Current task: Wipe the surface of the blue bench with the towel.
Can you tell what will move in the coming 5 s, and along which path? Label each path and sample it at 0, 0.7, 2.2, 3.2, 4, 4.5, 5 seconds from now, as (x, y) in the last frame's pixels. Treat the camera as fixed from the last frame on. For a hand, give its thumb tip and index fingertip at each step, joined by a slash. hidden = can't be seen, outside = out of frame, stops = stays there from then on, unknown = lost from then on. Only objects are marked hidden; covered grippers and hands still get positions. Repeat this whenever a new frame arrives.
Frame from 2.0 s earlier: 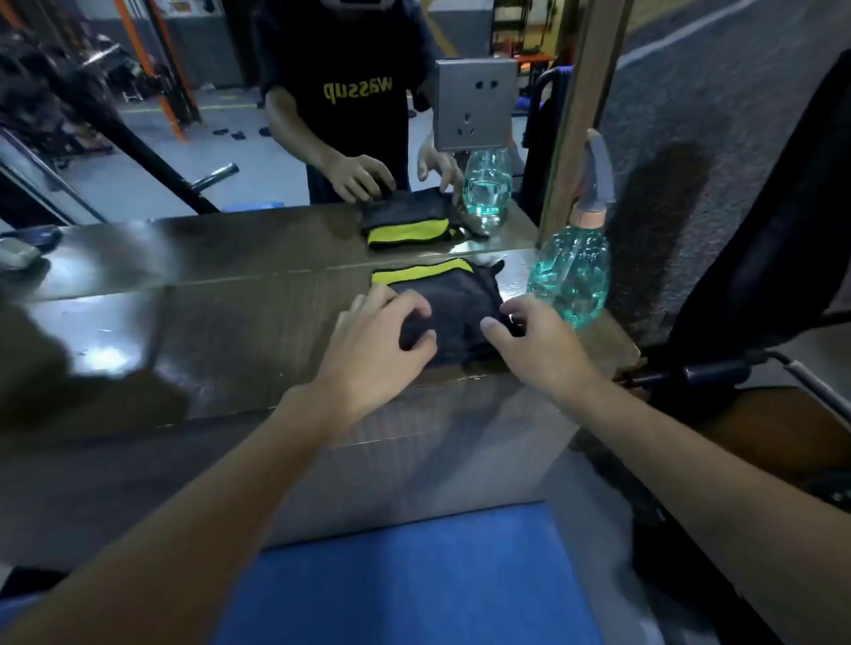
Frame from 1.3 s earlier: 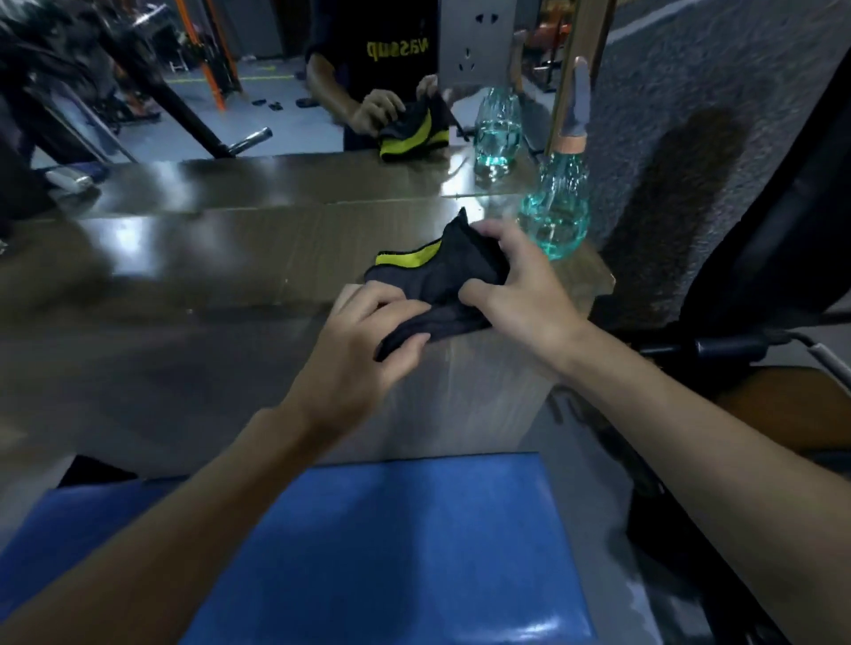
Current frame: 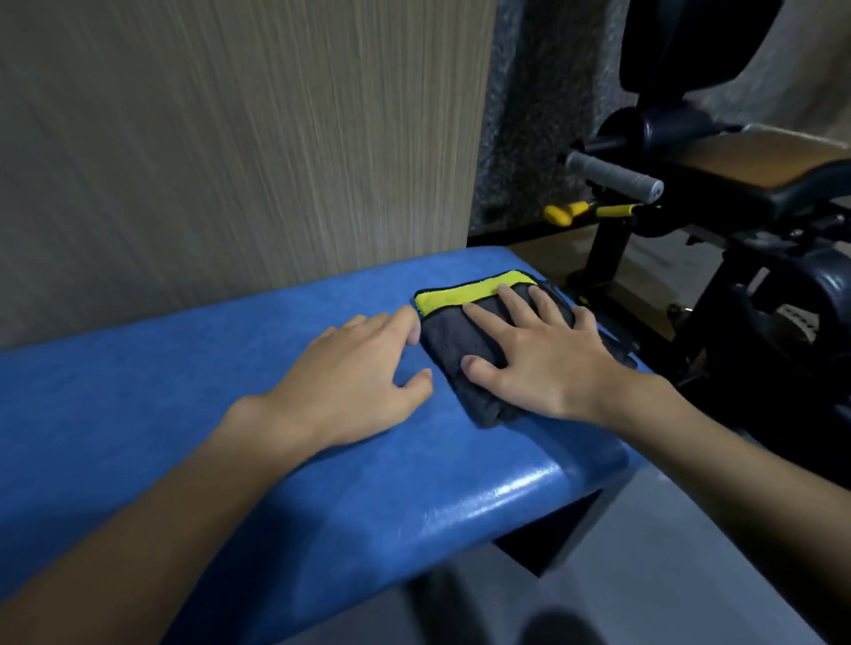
dark gray and yellow towel: (503, 343) (529, 356) (510, 286) (538, 334) (515, 317) (563, 383) (472, 285)
left hand: (432, 369)/(411, 345) (472, 441)/(415, 370) (484, 393)/(437, 340) (449, 383)/(414, 324) (454, 381)/(412, 326) (433, 390)/(398, 324) (429, 395)/(402, 323)
right hand: (462, 354)/(464, 296) (484, 352)/(482, 302) (477, 283)/(485, 254) (491, 331)/(492, 288) (481, 321)/(474, 279) (522, 390)/(517, 327) (435, 283)/(442, 252)

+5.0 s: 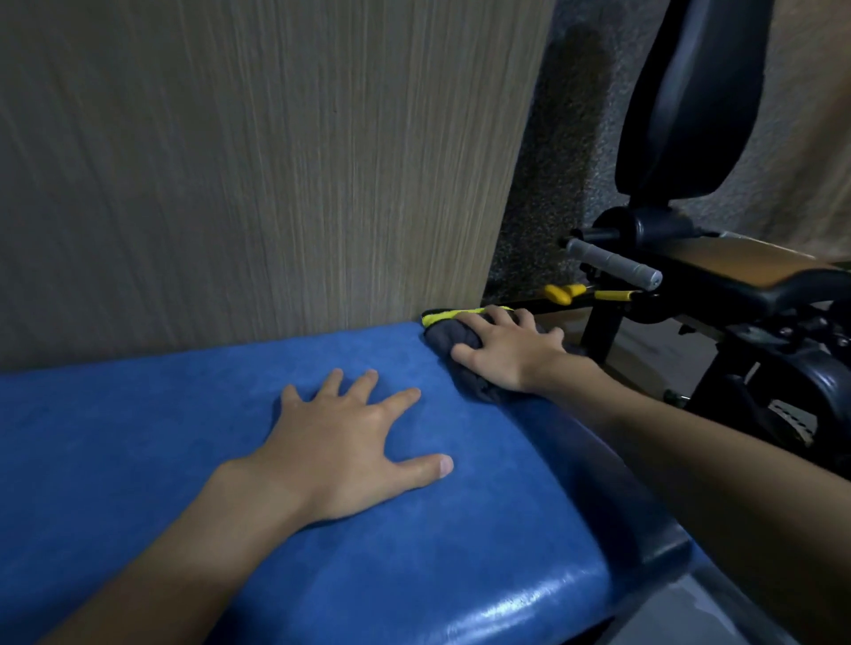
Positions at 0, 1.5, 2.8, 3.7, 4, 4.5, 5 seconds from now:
dark gray and yellow towel: (487, 351) (478, 358) (498, 410) (500, 422) (543, 472) (544, 461) (502, 416)
left hand: (449, 468)/(416, 385) (437, 467)/(410, 388) (435, 471)/(393, 405) (446, 463)/(381, 409) (453, 448)/(431, 406) (630, 472)/(560, 402) (578, 410)/(514, 356)
right hand: (451, 346)/(457, 316) (440, 355)/(446, 323) (453, 405)/(449, 358) (461, 429)/(451, 374) (520, 446)/(491, 419) (623, 394)/(603, 416) (602, 396)/(570, 359)

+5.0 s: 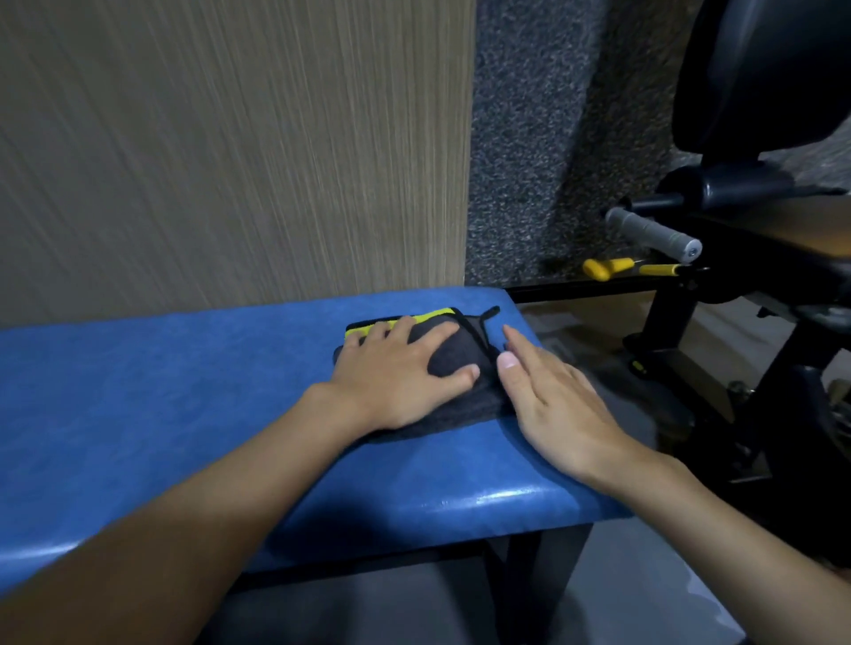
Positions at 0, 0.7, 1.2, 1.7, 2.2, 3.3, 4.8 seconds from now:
dark gray and yellow towel: (422, 371) (408, 333) (408, 434) (400, 373) (392, 319) (381, 349) (367, 353)
left hand: (476, 368)/(456, 321) (457, 332)/(440, 302) (474, 450)/(454, 373) (463, 363)/(444, 316) (445, 310)/(426, 284) (438, 333)/(416, 302) (420, 336)/(399, 308)
right hand: (502, 358)/(501, 325) (491, 366)/(505, 321) (497, 363)/(498, 333) (488, 357)/(492, 325) (485, 358)/(492, 326) (466, 349)/(474, 319) (450, 359)/(452, 330)

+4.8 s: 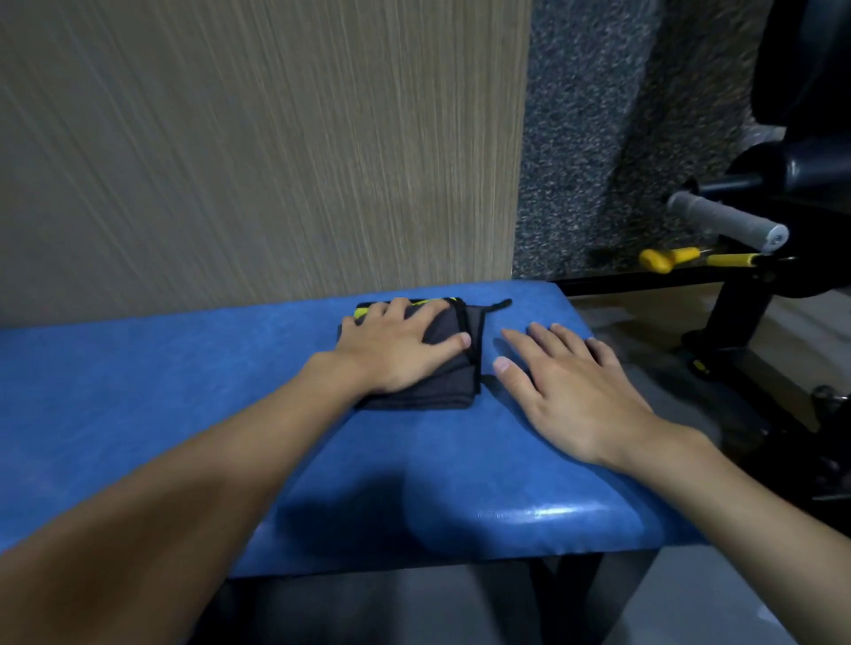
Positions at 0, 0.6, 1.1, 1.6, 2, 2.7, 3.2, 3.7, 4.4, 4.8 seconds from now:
dark gray and yellow towel: (411, 351) (410, 344) (392, 459) (402, 352) (407, 313) (387, 454) (404, 333) (396, 341) (367, 444) (390, 331)
left hand: (467, 334)/(444, 304) (464, 336)/(436, 299) (483, 456)/(451, 360) (464, 339)/(441, 303) (460, 304)/(433, 277) (470, 447)/(439, 369) (454, 320)/(436, 292) (451, 336)/(431, 298) (445, 457)/(434, 372) (446, 324)/(430, 292)
right hand: (500, 360)/(501, 328) (505, 356)/(506, 328) (507, 347)/(508, 333) (494, 352)/(500, 305) (496, 353)/(502, 308) (497, 345)/(504, 323) (479, 361)/(493, 318) (485, 355)/(497, 319) (481, 349)/(490, 324) (478, 356)/(491, 322)

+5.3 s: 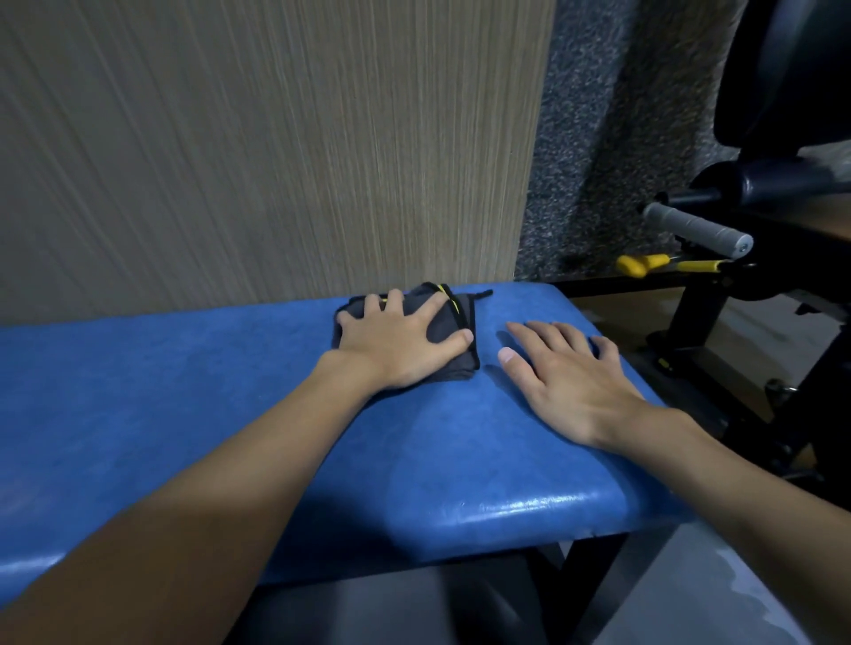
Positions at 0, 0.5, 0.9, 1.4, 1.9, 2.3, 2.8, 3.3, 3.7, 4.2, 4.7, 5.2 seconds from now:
dark gray and yellow towel: (407, 334) (397, 450) (400, 400) (400, 310) (388, 401) (386, 446) (383, 327) (380, 339) (364, 448) (366, 406) (368, 310) (344, 430)
left hand: (468, 332)/(442, 293) (487, 459)/(457, 366) (471, 391)/(450, 339) (451, 301)/(430, 276) (457, 405)/(437, 347) (465, 456)/(444, 368) (436, 318)/(419, 290) (437, 336)/(418, 297) (436, 454)/(421, 373) (434, 405)/(416, 342) (419, 302)/(396, 274) (416, 441)/(396, 362)
right hand: (506, 349)/(507, 324) (509, 345)/(505, 341) (495, 351)/(500, 314) (492, 360)/(490, 333) (497, 355)/(498, 324) (490, 343)/(491, 319) (468, 357)/(469, 329) (468, 355)/(467, 333) (475, 352)/(477, 330) (467, 350)/(470, 322) (459, 361)/(457, 342) (468, 353)/(463, 348)

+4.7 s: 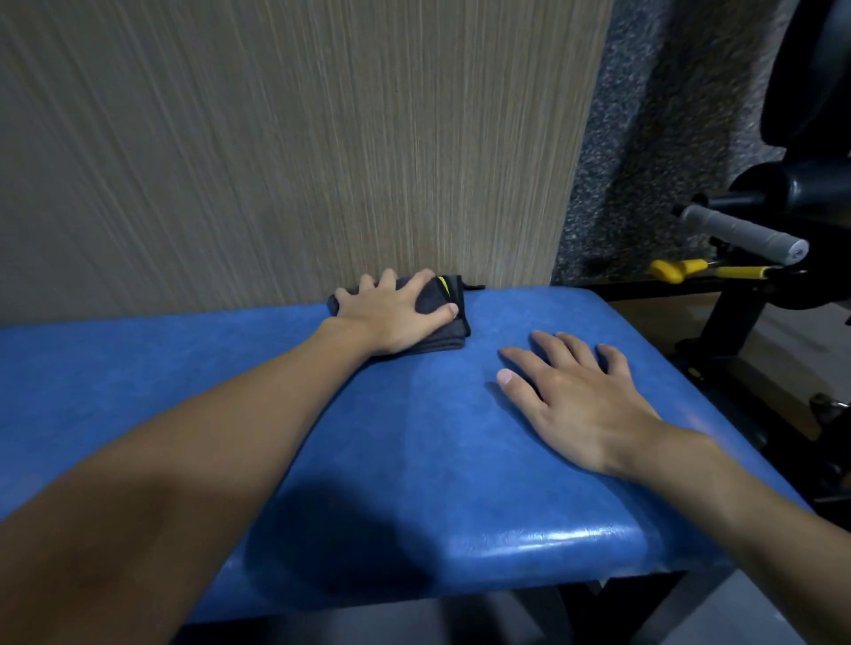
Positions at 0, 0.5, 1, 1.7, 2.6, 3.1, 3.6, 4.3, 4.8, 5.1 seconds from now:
dark gray and yellow towel: (400, 314) (387, 446) (385, 448) (384, 323) (371, 435) (380, 317) (359, 401) (349, 403) (363, 312) (353, 370)
left hand: (455, 306)/(428, 277) (469, 462)/(439, 372) (474, 447)/(441, 367) (445, 315)/(413, 281) (449, 424)/(414, 354) (433, 305)/(408, 278) (429, 408)/(401, 342) (418, 411)/(399, 339) (415, 310)/(391, 273) (415, 377)/(390, 318)
right hand: (507, 372)/(498, 350) (515, 363)/(504, 357) (509, 349)/(501, 338) (499, 370)/(491, 354) (477, 354)/(478, 329) (474, 364)/(472, 342) (475, 362)/(474, 344) (464, 373)/(467, 344) (464, 373)/(462, 351) (467, 371)/(468, 345)

